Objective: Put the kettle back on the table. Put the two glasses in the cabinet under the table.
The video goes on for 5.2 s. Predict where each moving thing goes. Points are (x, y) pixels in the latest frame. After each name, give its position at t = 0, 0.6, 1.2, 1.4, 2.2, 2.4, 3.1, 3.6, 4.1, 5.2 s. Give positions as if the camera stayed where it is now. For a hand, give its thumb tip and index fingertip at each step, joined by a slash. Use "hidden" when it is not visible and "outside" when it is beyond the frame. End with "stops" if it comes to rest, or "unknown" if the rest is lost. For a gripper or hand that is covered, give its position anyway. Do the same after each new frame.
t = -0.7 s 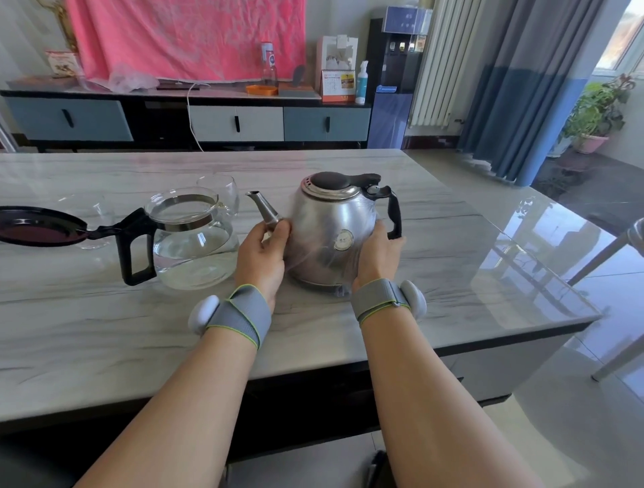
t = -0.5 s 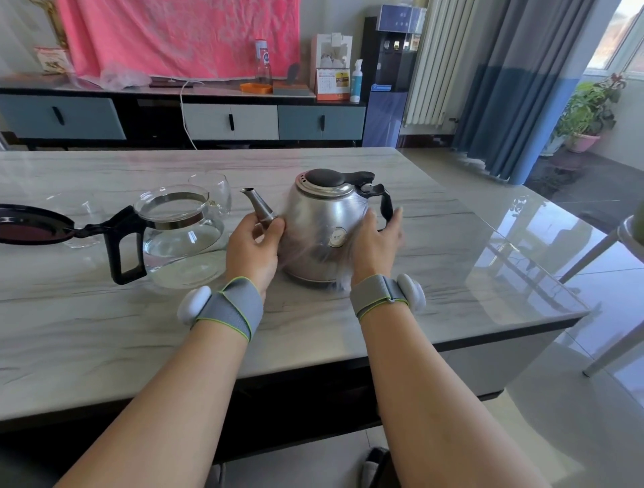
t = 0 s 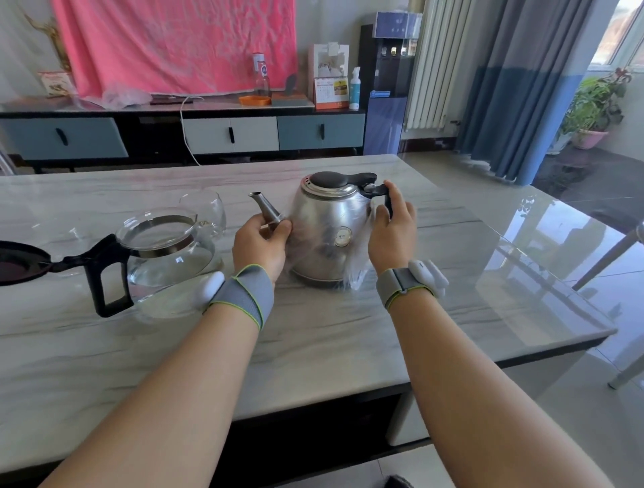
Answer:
stainless steel kettle: (330, 229) (343, 188) (330, 162) (329, 159) stops
clear drinking glass: (56, 242) (56, 242) (56, 242) (56, 242) (56, 242) (56, 242) (56, 242) (54, 247) outside (21, 388)
clear drinking glass: (202, 214) (202, 214) (202, 214) (202, 214) (202, 214) (202, 214) (202, 214) (213, 212) (255, 238) (204, 347)
left hand: (289, 219)/(286, 223) (314, 178)/(309, 182) (306, 153)/(304, 153) (304, 149)/(302, 149) (287, 152)/(286, 153) (241, 161)/(244, 161) (77, 227)/(74, 204) (71, 249)/(61, 224) (20, 298)/(24, 278) (67, 423)/(31, 371)
right hand: (384, 207)/(386, 181) (397, 178)/(387, 153) (372, 154)/(369, 130) (368, 154)/(366, 127) (344, 147)/(347, 137) (304, 160)/(301, 157) (186, 219)/(206, 188) (202, 218)/(223, 194) (243, 242)/(264, 213) (177, 381)/(213, 307)

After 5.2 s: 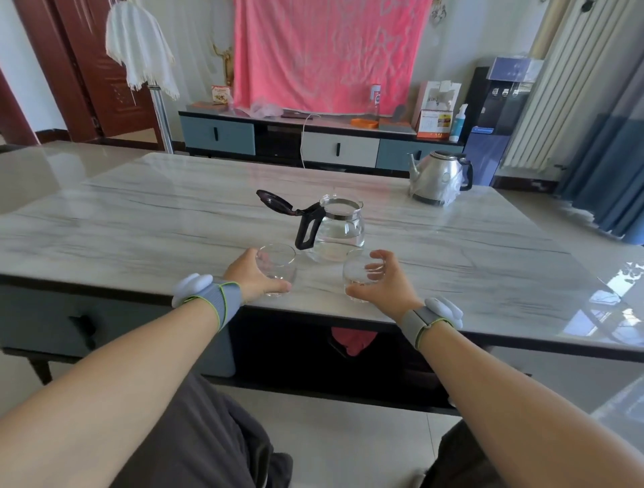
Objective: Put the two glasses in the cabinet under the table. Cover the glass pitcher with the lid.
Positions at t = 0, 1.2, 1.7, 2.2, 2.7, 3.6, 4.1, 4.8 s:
clear drinking glass: (276, 268) (284, 365) (278, 361) (278, 353) (273, 341) (275, 343) (275, 344) hidden
clear drinking glass: (362, 275) (336, 373) (323, 362) (318, 354) (316, 344) stops
left hand: (296, 290)/(271, 264) (295, 383)/(278, 372) (284, 366)/(278, 346) (279, 352)/(279, 336) (272, 347)/(274, 340) (291, 339)/(296, 341) (294, 265)/(306, 262) (316, 233)/(299, 210)
right hand: (345, 289)/(367, 255) (321, 385)/(336, 377) (315, 377)/(324, 348) (320, 374)/(325, 341) (329, 362)/(323, 338) (308, 322)/(310, 322) (347, 264)/(346, 256) (345, 234)/(362, 212)

